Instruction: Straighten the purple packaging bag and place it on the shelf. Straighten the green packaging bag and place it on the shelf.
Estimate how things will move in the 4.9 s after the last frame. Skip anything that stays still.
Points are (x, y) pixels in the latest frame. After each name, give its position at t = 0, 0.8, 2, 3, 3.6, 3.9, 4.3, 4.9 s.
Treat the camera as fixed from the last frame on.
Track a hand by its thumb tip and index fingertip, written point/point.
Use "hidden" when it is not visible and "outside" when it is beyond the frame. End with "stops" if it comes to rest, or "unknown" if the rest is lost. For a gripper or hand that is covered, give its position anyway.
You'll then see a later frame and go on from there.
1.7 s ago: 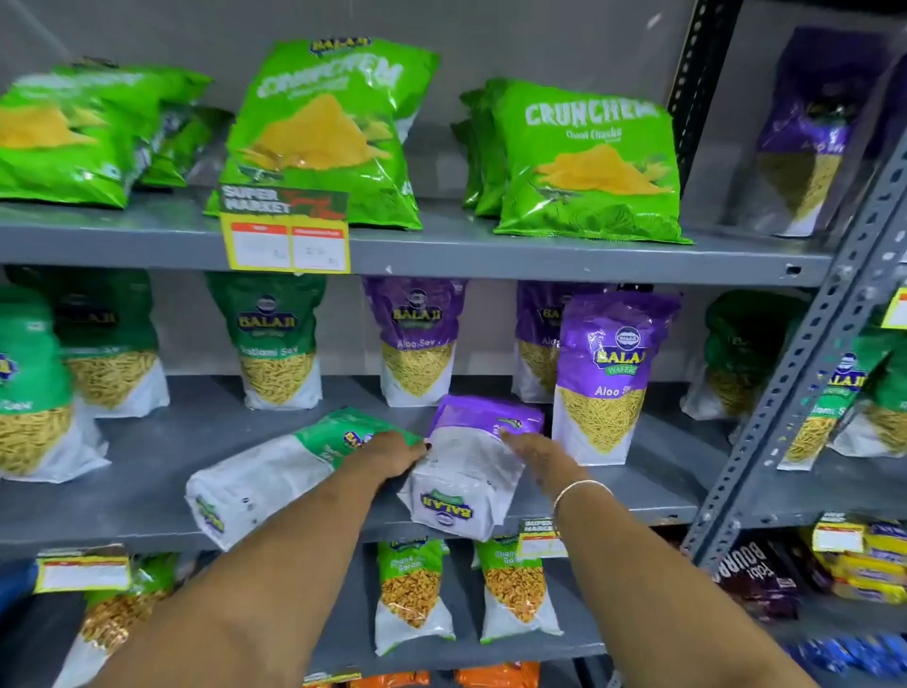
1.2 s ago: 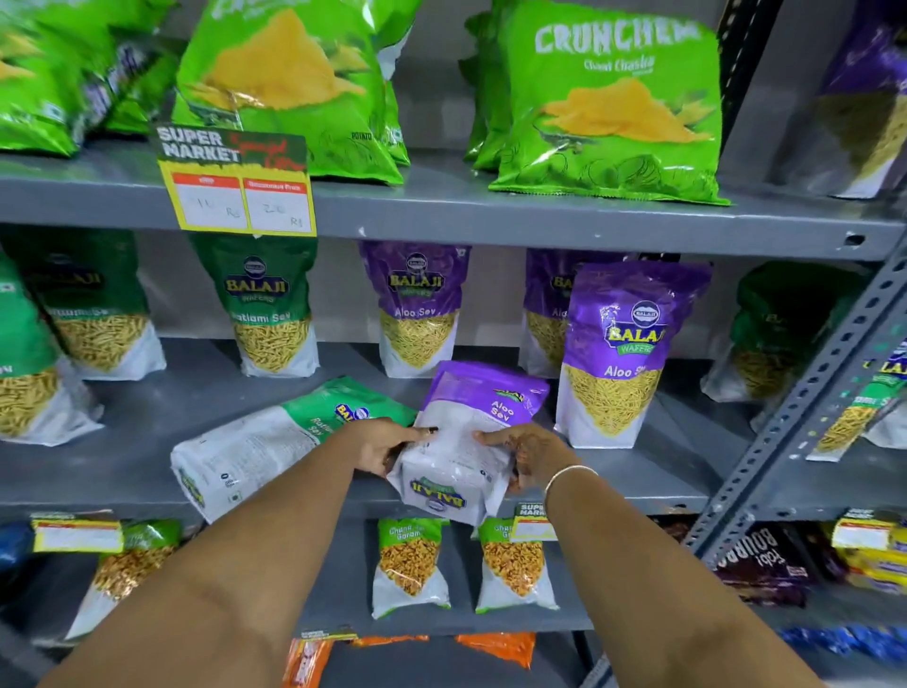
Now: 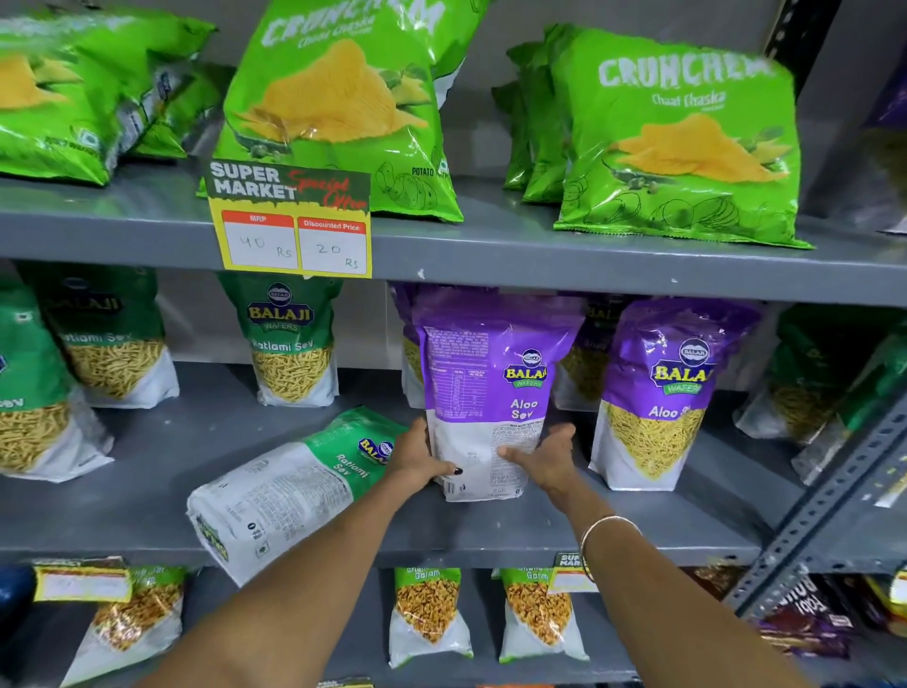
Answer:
purple Balaji Aloo Sev pouch: (489, 397) (469, 404) (475, 390) (520, 396) stops
green Balaji Ratlami Sev pouch: (295, 492) (295, 492) (295, 492) (284, 491) (272, 412) (270, 388) (273, 382) (261, 383)
left hand: (454, 477)/(437, 431) (462, 466)/(448, 419) (443, 452)/(430, 418) (252, 470)/(235, 488) (223, 455)/(219, 428) (224, 445)/(219, 408) (207, 432)/(217, 410) (231, 427)/(235, 405)
right hand: (498, 452)/(545, 434) (459, 486)/(483, 439) (493, 462)/(489, 430) (302, 479)/(301, 482) (267, 450)/(296, 420) (270, 437)/(307, 396) (290, 419)/(333, 414) (239, 456)/(293, 414)

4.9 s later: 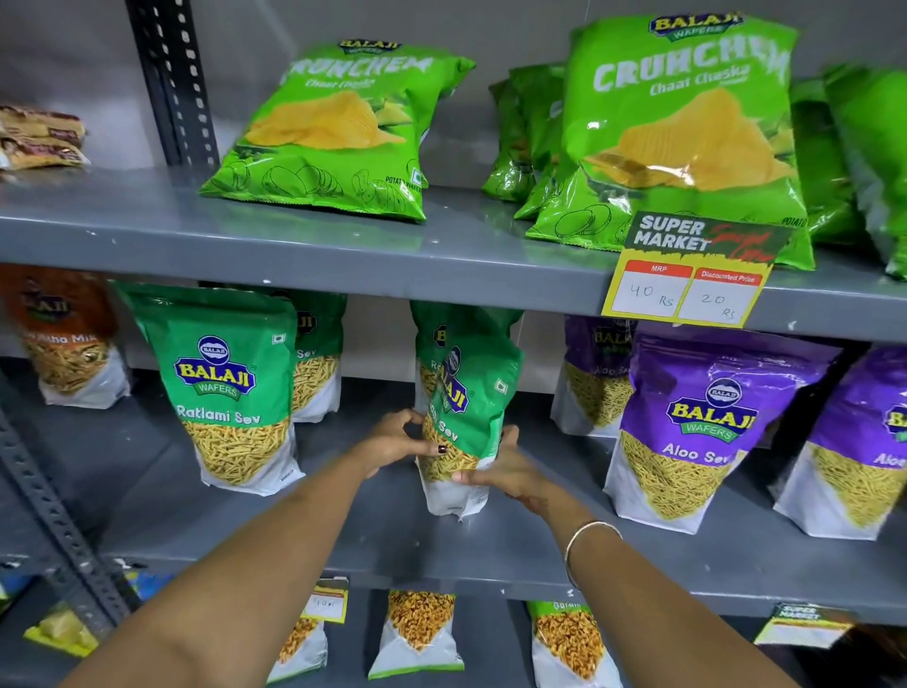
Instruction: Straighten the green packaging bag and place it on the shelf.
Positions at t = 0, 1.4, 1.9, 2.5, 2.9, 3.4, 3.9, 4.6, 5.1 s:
green Balaji Ratlami Sev pouch: (465, 409) (470, 400) (470, 400) (470, 400) (470, 400) (470, 400) (470, 400) (469, 411) (470, 450)
green Balaji Ratlami Sev pouch: (224, 389) (224, 389) (252, 387) (221, 421) (205, 434) (197, 438) (180, 439) stops
left hand: (437, 451)/(432, 428) (322, 489)/(302, 503) (214, 466)/(202, 434) (183, 513)/(181, 487) (175, 535)/(176, 497) (172, 542)/(161, 501) (305, 549)/(294, 563) (443, 497)/(411, 469) (440, 541)/(410, 504)
right hand: (455, 483)/(482, 439) (455, 538)/(466, 536) (230, 468)/(274, 434) (210, 512)/(253, 467) (202, 528)/(244, 478) (196, 532)/(250, 474) (405, 510)/(440, 500) (477, 492)/(488, 448) (473, 541)/(503, 479)

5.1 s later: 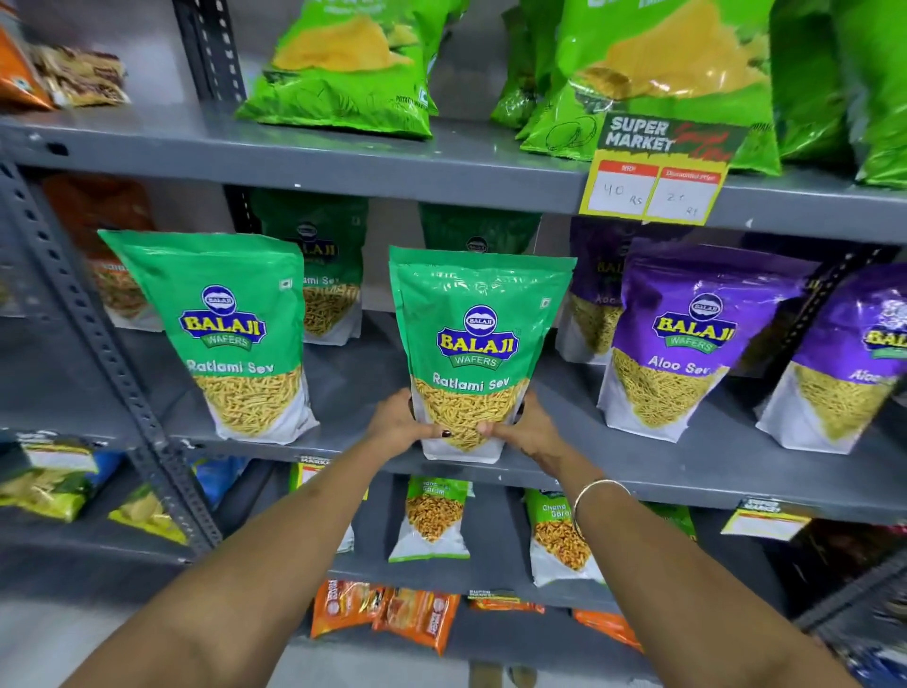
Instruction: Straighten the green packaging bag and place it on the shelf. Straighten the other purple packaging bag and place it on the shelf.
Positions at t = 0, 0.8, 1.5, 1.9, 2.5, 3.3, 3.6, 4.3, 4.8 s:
purple Balaji Aloo Sev pouch: (680, 345) (680, 345) (680, 345) (664, 353) (694, 379) stops
purple Balaji Aloo Sev pouch: (848, 362) (848, 362) (848, 362) (848, 362) (848, 362) (848, 362) (848, 362) (860, 371) (890, 393)
left hand: (446, 431)/(422, 405) (434, 451)/(402, 418) (619, 420)/(577, 372) (629, 435)/(610, 410) (650, 458)/(619, 434) (711, 506)/(690, 521) (805, 461)/(771, 435) (819, 445)/(816, 419) (843, 476)/(830, 453)
right hand: (474, 431)/(503, 387) (504, 426)/(546, 397) (679, 422)/(689, 397) (676, 425)/(667, 399) (697, 449)/(687, 419) (796, 442)/(830, 452) (866, 434)/(894, 425) (855, 441)/(860, 417) (895, 472)/(888, 443)

